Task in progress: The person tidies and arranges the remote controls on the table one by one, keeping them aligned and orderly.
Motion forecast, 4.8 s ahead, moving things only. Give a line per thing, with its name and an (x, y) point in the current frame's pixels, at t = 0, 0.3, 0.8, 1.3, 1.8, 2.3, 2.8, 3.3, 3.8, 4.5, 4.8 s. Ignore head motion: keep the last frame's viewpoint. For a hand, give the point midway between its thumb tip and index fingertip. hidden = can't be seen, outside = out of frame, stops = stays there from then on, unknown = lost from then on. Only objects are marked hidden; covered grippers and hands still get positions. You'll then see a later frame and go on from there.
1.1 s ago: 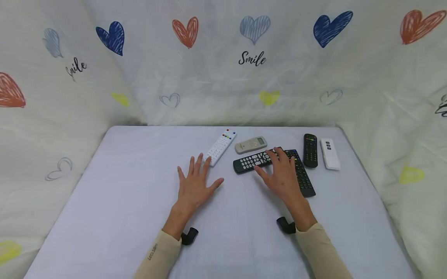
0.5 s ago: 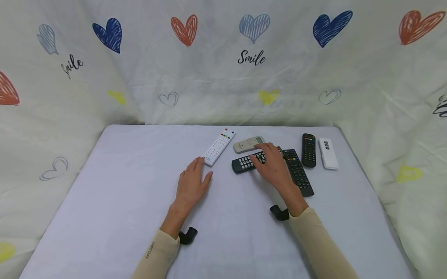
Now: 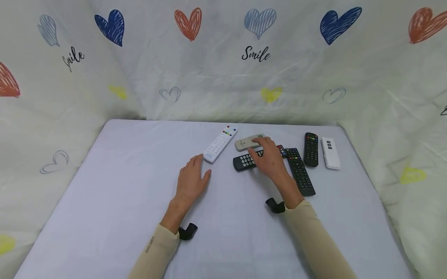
right hand: (257, 144) (255, 142) (252, 140) (249, 135) (247, 134) (246, 132) (244, 131) (241, 129) (239, 128) (237, 131) (236, 131)

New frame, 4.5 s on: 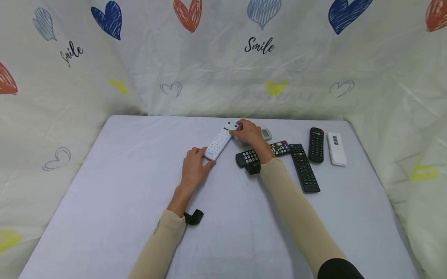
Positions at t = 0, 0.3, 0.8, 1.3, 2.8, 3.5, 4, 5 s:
white remote with colored buttons: (221, 140) (220, 141) (215, 147) (211, 153) (196, 168) (188, 173) (184, 174) (182, 176)
left hand: (217, 155) (216, 156) (211, 163) (207, 170) (197, 189) (189, 195) (184, 196) (183, 197)
right hand: (240, 127) (239, 127) (233, 132) (228, 136) (211, 148) (201, 152) (197, 156) (193, 157)

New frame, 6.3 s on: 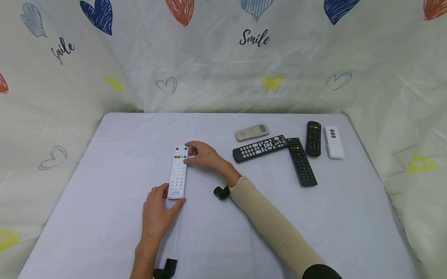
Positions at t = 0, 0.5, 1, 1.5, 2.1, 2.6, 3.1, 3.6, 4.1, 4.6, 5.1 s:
left hand: (181, 193) (179, 186) (192, 176) (212, 168) (225, 158) (232, 150) (235, 144) (239, 140) (242, 137) stops
right hand: (190, 153) (192, 152) (204, 143) (229, 131) (253, 126) (264, 126) (272, 126) (277, 126) (275, 128) (272, 130) (272, 131)

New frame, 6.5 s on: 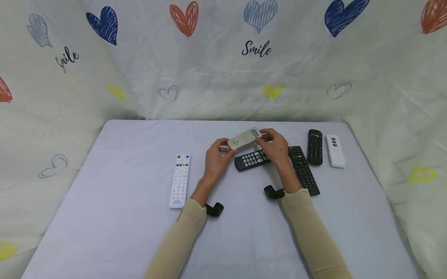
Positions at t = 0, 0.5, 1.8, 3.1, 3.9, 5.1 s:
small beige remote with display: (244, 139) (238, 140) (230, 150) (219, 161) (210, 166) (205, 175)
left hand: (238, 146) (234, 148) (229, 160) (220, 173) (214, 179) (210, 189)
right hand: (265, 134) (258, 133) (247, 139) (232, 148) (223, 152) (215, 160)

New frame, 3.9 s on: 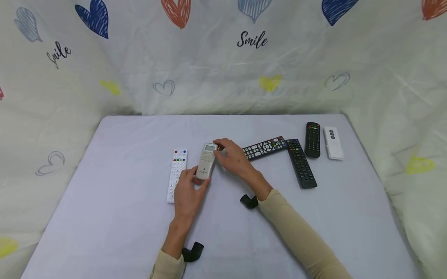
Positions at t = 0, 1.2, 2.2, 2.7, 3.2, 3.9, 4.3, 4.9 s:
small beige remote with display: (206, 161) (201, 170) stops
left hand: (210, 174) (207, 184) (206, 185) (206, 186) (206, 184) (224, 176) (233, 173) (237, 167)
right hand: (219, 147) (212, 155) (210, 158) (210, 159) (211, 158) (233, 143) (251, 138) (267, 136)

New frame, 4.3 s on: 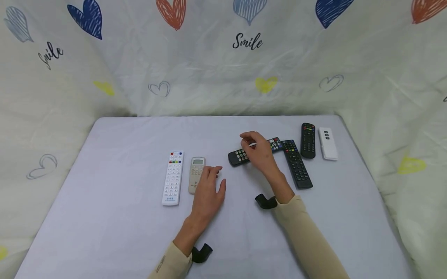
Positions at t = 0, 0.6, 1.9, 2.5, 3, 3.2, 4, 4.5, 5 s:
long black remote with white buttons: (254, 152) (254, 152) (254, 152) (256, 151) (254, 150) (254, 149) (248, 158) (244, 160) (240, 163)
left hand: (229, 174) (233, 169) (237, 160) (239, 158) (239, 160) (239, 161) (244, 174) (244, 177) (240, 181)
right hand: (247, 139) (263, 137) (285, 140) (285, 145) (283, 142) (281, 139) (270, 140) (263, 142) (257, 144)

